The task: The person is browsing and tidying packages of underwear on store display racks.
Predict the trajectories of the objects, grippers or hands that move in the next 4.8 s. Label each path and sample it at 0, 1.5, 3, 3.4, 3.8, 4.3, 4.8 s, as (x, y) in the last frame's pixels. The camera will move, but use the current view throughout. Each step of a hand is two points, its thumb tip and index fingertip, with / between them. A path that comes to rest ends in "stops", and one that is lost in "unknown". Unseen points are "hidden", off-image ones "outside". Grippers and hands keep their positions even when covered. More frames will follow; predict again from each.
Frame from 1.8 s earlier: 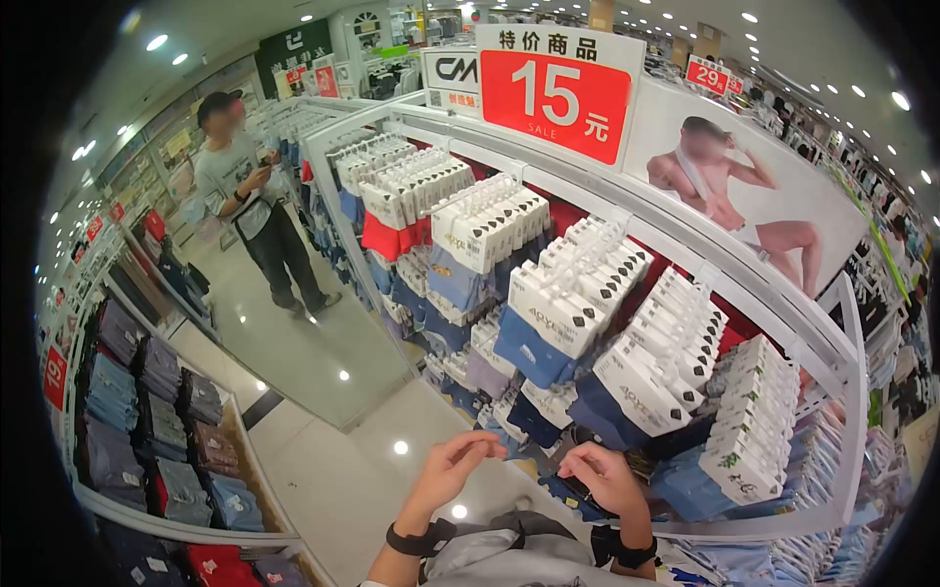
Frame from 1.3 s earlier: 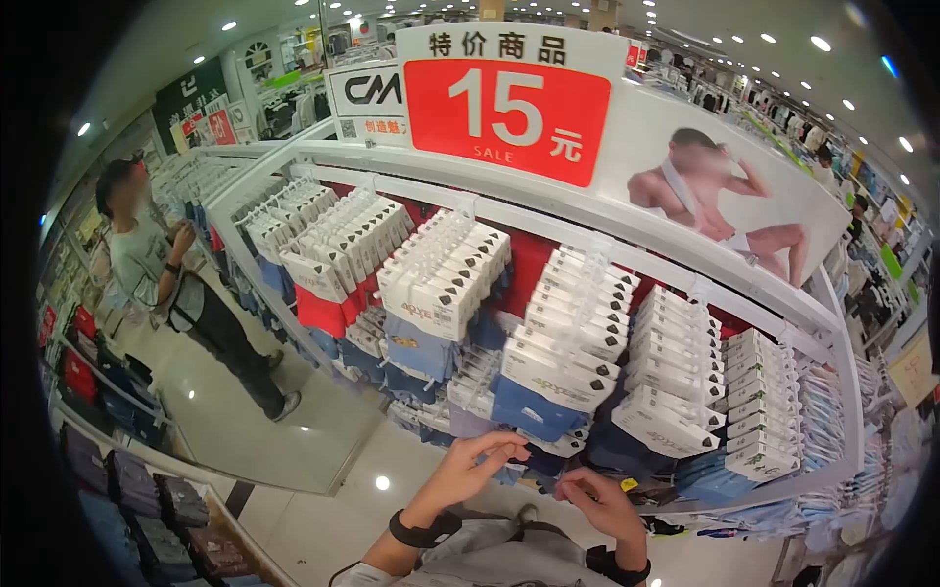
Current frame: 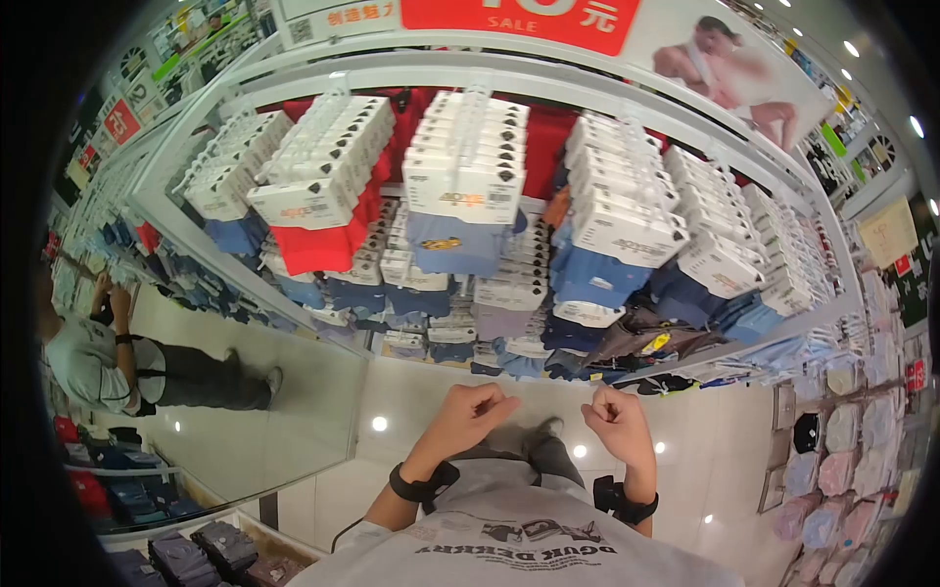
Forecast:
left hand: (513, 404)/(496, 417) outside outside outside (745, 579)/(745, 578) (756, 518)/(760, 516) (794, 465)/(794, 465)
right hand: (583, 407)/(608, 417) (678, 550)/(687, 553) outside outside (765, 571)/(765, 572) (792, 517)/(791, 515) (829, 457)/(829, 457)

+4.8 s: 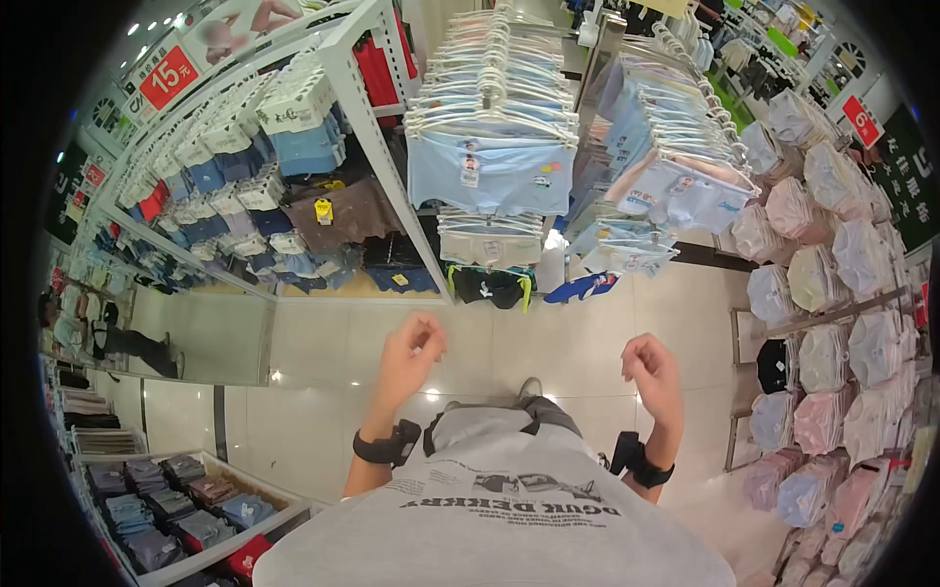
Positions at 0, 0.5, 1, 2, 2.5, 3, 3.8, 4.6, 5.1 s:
light blue panda-print boxer shorts on a hanger: (489, 173) (489, 173) (489, 173) (489, 173) (490, 194) (491, 203) (497, 236) stops
left hand: (440, 335)/(439, 333) (412, 284)/(413, 281) (368, 183)/(369, 175) (408, 160)/(404, 145) (416, 174)/(406, 161) (434, 183)/(437, 179) (429, 222)/(453, 224) (417, 250)/(455, 249) (436, 262)/(470, 267)
right hand: (628, 356)/(625, 357) (634, 254)/(633, 255) (586, 158)/(592, 141) (567, 138)/(577, 129) (557, 161)/(558, 151) (549, 194)/(543, 199) (560, 211)/(541, 223) (568, 231)/(542, 240) (562, 232)/(531, 242)

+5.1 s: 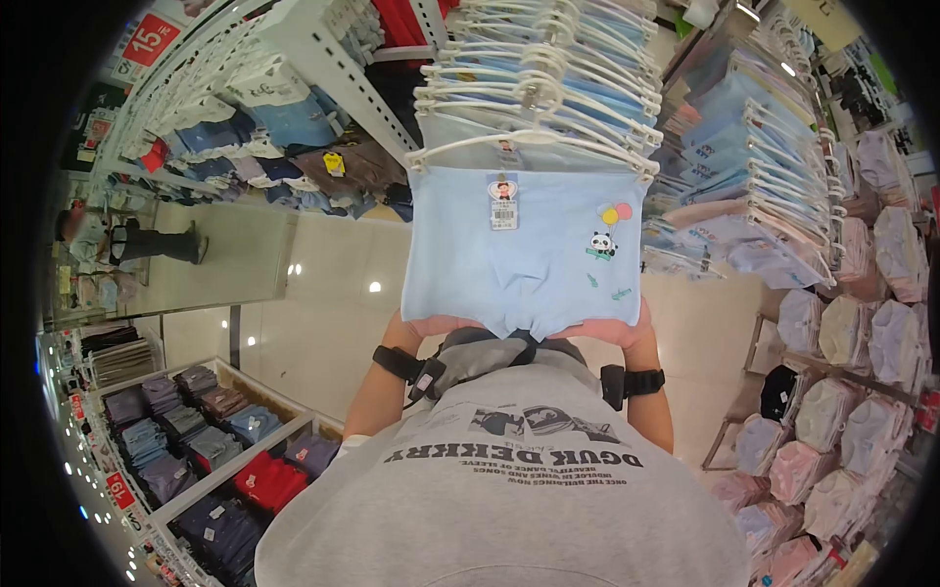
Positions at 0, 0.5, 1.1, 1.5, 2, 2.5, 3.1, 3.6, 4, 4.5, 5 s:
light blue panda-print boxer shorts on a hanger: (524, 247) (493, 180) (493, 180) hidden hidden hidden hidden hidden hidden hidden hidden
stack of three white AOYE packs of blue underwear: hidden (168, 129) (168, 129) (168, 129) (168, 129) (168, 129) (168, 123) (166, 124) (158, 134) (163, 141) (169, 165)
left hand: (445, 279)/(487, 276) (317, 293)/(361, 297) (245, 281)/(257, 275) (195, 207)/(205, 200) (185, 159)/(185, 145) (164, 175)/(167, 166) (154, 129)/(148, 110) (153, 131)/(149, 113) (143, 142)/(138, 122) (147, 148)/(142, 128) (148, 171)/(149, 145)
right hand: (599, 283)/(562, 268) (491, 284)/(480, 281) (297, 228)/(300, 243) (228, 178)/(228, 177) (208, 178)/(216, 148) (180, 175)/(183, 164) (155, 128)/(169, 96) (151, 132)/(163, 103) (146, 142)/(157, 112) (150, 149)/(161, 121) (152, 173)/(164, 153)

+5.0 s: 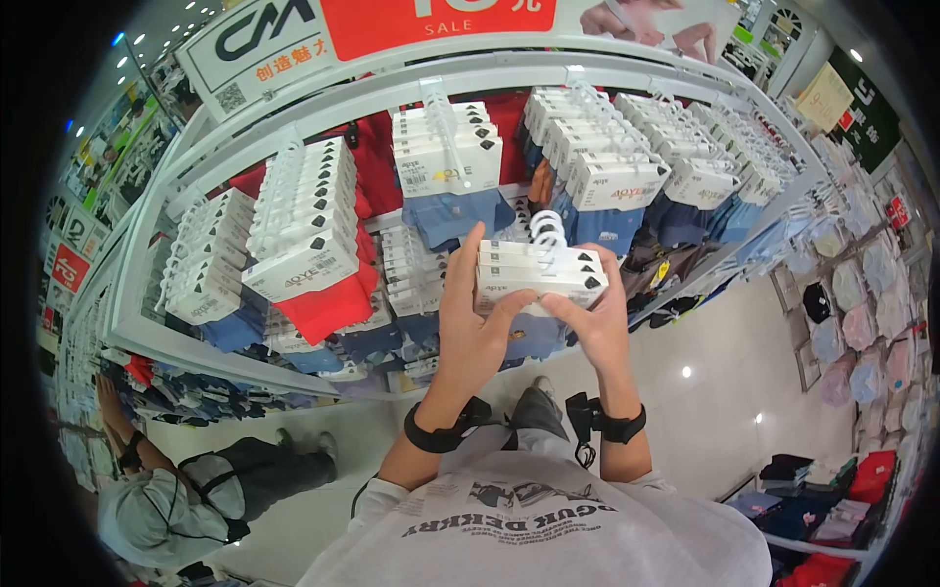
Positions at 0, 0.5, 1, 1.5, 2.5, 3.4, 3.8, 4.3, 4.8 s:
stack of three white AOYE packs of blue underwear: (539, 285) (565, 356) (572, 358) (539, 337) (507, 354) (495, 339) (491, 316) (493, 270) (483, 249)
left hand: (527, 290)/(485, 229) (571, 391)/(542, 264) (575, 389)/(541, 268) (540, 393)/(503, 280) (456, 290)/(517, 277) (442, 293)/(467, 273) (460, 303)/(438, 261) (469, 256)/(452, 221) (460, 235)/(442, 205)
right hand: (545, 295)/(572, 249) (578, 323)/(544, 290) (557, 323)/(524, 298) (570, 319)/(563, 259) (486, 407)/(508, 277) (540, 359)/(553, 241) (518, 361)/(513, 307) (531, 273)/(540, 224) (517, 246)/(521, 208)

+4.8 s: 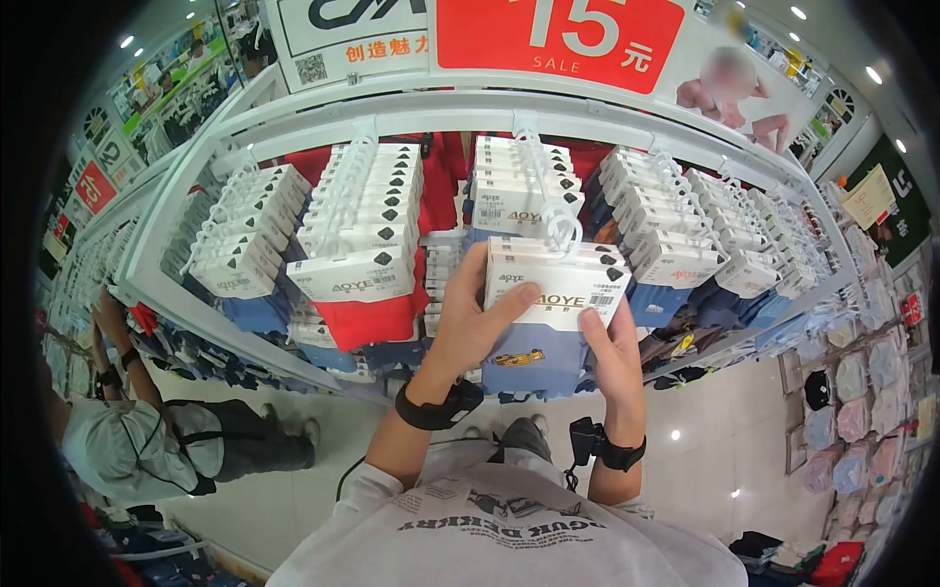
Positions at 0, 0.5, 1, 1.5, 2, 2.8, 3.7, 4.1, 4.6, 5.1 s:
stack of three white AOYE packs of blue underwear: (551, 305) (535, 257) (537, 258) (523, 266) (523, 266) hidden hidden hidden hidden hidden
left hand: (536, 290)/(520, 252) (520, 266)/(468, 206) (520, 294)/(480, 253) (533, 397)/(526, 372) (705, 435)/(707, 429) (807, 389)/(809, 389) (816, 343)/(819, 342) (829, 348)/(829, 346) (831, 358)/(831, 355) (841, 351)/(840, 338)
right hand: (583, 310)/(589, 270) (560, 285)/(583, 237) (549, 299)/(567, 261) (616, 398)/(604, 389) (756, 440)/(747, 445) (813, 425)/(808, 427) (860, 320)/(867, 310) (856, 303)/(860, 290) (852, 300)/(852, 295) (856, 316)/(857, 318)

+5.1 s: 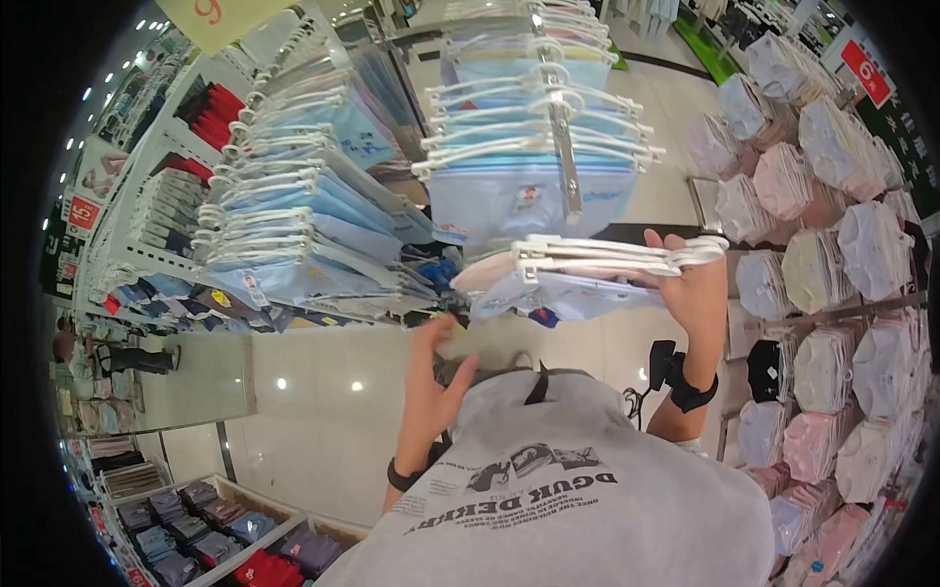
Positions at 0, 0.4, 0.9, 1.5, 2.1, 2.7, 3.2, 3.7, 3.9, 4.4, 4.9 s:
bunch of lavender and pink briefs on white hangers: (573, 282) (609, 369) (542, 330) (571, 351) (527, 282) (519, 270) (523, 262) (535, 247) (541, 239) (528, 239) (528, 239)
left hand: (473, 356)/(451, 319) (539, 410)/(555, 362) (464, 350)/(464, 327) (515, 375)/(514, 357) (500, 341)/(497, 335) (476, 330)/(471, 307) (474, 338)/(466, 309) (477, 341)/(474, 318) (481, 345)/(476, 325) (466, 347)/(465, 330) (442, 359)/(442, 342)
right hand: (651, 250)/(664, 260) (662, 292)/(665, 315) (620, 297)/(637, 320) (638, 302)/(652, 302) (601, 225)/(601, 210) (568, 226)/(569, 209) (537, 245)/(564, 195) (559, 221)/(587, 148) (553, 220)/(587, 139) (553, 227)/(573, 150) (586, 208)/(593, 153)

